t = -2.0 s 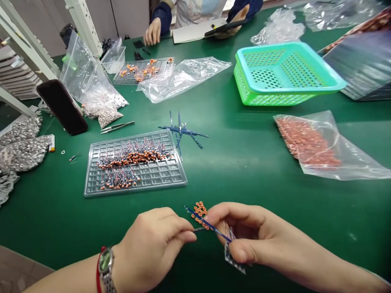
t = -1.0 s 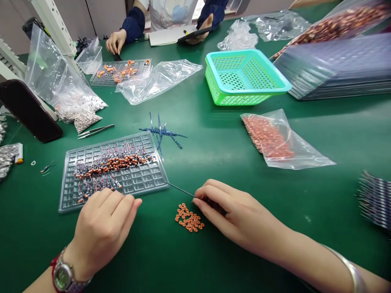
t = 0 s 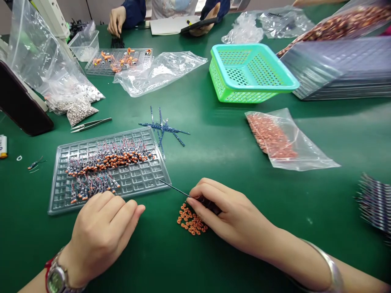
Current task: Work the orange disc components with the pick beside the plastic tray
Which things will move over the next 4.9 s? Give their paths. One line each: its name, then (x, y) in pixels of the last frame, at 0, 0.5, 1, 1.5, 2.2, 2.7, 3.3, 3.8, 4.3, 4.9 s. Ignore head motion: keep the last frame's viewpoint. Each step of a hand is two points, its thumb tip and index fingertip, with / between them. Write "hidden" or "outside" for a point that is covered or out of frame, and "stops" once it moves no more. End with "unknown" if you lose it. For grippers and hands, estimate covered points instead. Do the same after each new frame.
thin blue circuit board strip (pick): (178, 190) (177, 194) (178, 198) (173, 200) (182, 219) (198, 194) (197, 191) (189, 193) (185, 195) (191, 195)
left hand: (135, 210)/(137, 212) (135, 209)/(136, 211) (136, 210)/(138, 211) (141, 216)/(140, 221) (194, 242)/(203, 244) (132, 213)/(135, 216) (110, 191)/(109, 194) (111, 184)/(106, 192) (175, 234)/(178, 212) (183, 242)/(184, 215)
right hand: (192, 197)/(194, 208) (192, 199)/(195, 212) (192, 205)/(194, 218) (189, 203)/(197, 220) (194, 230)/(196, 236) (212, 216)/(200, 207) (207, 209)/(206, 208) (200, 203)/(207, 215) (199, 200)/(201, 211) (205, 201)/(214, 215)

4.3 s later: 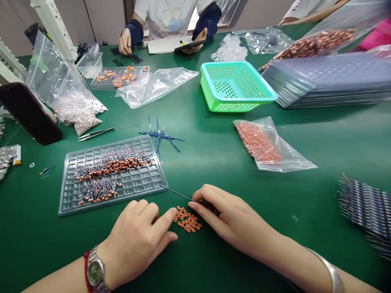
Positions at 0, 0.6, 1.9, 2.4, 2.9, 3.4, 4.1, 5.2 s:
thin blue circuit board strip (pick): (181, 195) (187, 195) (189, 202) (190, 201) (188, 204) (188, 207) (187, 207) (184, 220)
left hand: (173, 231)/(176, 211) (181, 238)/(181, 214) (184, 245)/(183, 238) (184, 247)/(183, 240) (184, 245)/(182, 239) (183, 246)/(182, 239) (183, 247)/(182, 240) (184, 247)/(170, 260)
right hand: (194, 200)/(196, 210) (199, 201)/(207, 213) (205, 209)/(212, 222) (205, 210)/(212, 225) (204, 210)/(210, 224) (206, 212)/(210, 225) (205, 211)/(211, 224) (209, 218)/(195, 226)

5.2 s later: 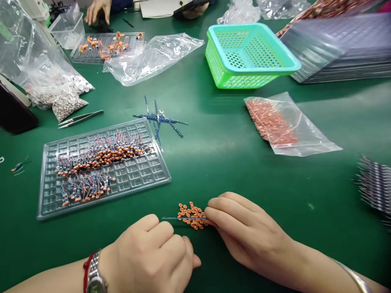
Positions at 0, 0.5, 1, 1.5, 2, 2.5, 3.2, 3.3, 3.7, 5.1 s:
thin blue circuit board strip (pick): (188, 218) (194, 209) (201, 215) (227, 200) (208, 196) (204, 196) (193, 204) (199, 199) (198, 200) (198, 207)
left hand: (190, 251)/(174, 268) (200, 257)/(190, 249) (208, 246)/(214, 250) (119, 208)/(119, 208) (100, 196)/(93, 198) (122, 200)/(125, 199) (126, 205)/(128, 203) (126, 205)/(129, 203) (125, 205)/(129, 203) (133, 213)/(134, 210)
right hand: (217, 214)/(202, 225) (217, 209)/(215, 226) (221, 241)/(219, 241) (241, 230)/(227, 223) (228, 209)/(227, 215) (229, 205)/(230, 218) (215, 215)/(223, 232) (217, 212)/(227, 230) (220, 213)/(230, 230) (218, 216)/(232, 234)

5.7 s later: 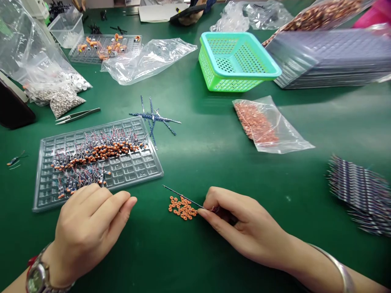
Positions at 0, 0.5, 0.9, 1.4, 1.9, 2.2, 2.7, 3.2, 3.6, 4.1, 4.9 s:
thin blue circuit board strip (pick): (186, 199) (181, 203) (182, 200) (193, 222) (207, 193) (191, 190) (188, 189) (181, 199) (180, 202) (180, 202) (179, 208)
left hand: (125, 203)/(128, 200) (128, 205)/(131, 201) (146, 216)/(148, 215) (204, 250)/(208, 256) (95, 187)/(93, 191) (102, 186)/(95, 188) (135, 197)/(134, 201) (159, 223)/(164, 220) (158, 225)/(162, 222) (159, 224)/(162, 222) (161, 223)/(163, 222)
right hand: (205, 207)/(216, 223) (203, 211)/(213, 229) (202, 208)/(215, 228) (213, 244)/(205, 238) (225, 218)/(220, 214) (214, 203)/(211, 209) (211, 200)/(217, 213) (204, 208)/(212, 223) (203, 213)/(211, 228) stops

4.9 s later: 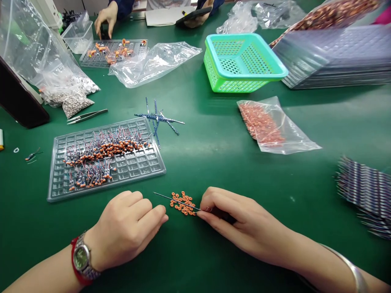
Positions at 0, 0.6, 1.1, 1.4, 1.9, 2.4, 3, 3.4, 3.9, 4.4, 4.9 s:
thin blue circuit board strip (pick): (180, 203) (180, 206) (180, 207) (179, 207) (179, 211) (175, 210) (190, 223) (195, 233) (198, 189) (191, 188) (187, 184)
right hand: (201, 208)/(209, 222) (203, 208)/(209, 223) (203, 210)/(209, 223) (203, 211)/(208, 223) (204, 212)/(201, 228) (205, 210)/(205, 228) (206, 239)/(202, 237) (209, 251)/(203, 248) (217, 201)/(214, 202) (205, 200)/(214, 208) (205, 195)/(212, 211)

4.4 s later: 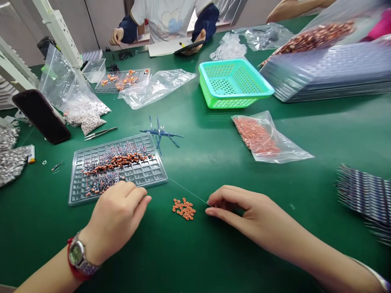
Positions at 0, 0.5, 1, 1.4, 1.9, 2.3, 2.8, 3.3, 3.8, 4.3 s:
thin blue circuit board strip (pick): (192, 194) (189, 191) (189, 189) (190, 190) (189, 190) (190, 189) (190, 190) (188, 196) (193, 194) (188, 215)
left hand: (147, 198)/(146, 199) (158, 208)/(161, 207) (161, 211)/(164, 211) (162, 212)/(164, 212) (163, 212)/(164, 213) (163, 211)/(164, 212) (164, 212)/(165, 213) (166, 212)/(165, 214) (187, 231)/(189, 218) (199, 254)/(191, 250)
right hand: (204, 204)/(214, 213) (205, 200)/(212, 215) (200, 203)/(210, 218) (200, 205)/(211, 220) (199, 205)/(210, 219) (199, 205)/(209, 219) (198, 206)/(208, 221) (197, 209)/(206, 225) (203, 211)/(215, 229) (204, 235)/(206, 244)

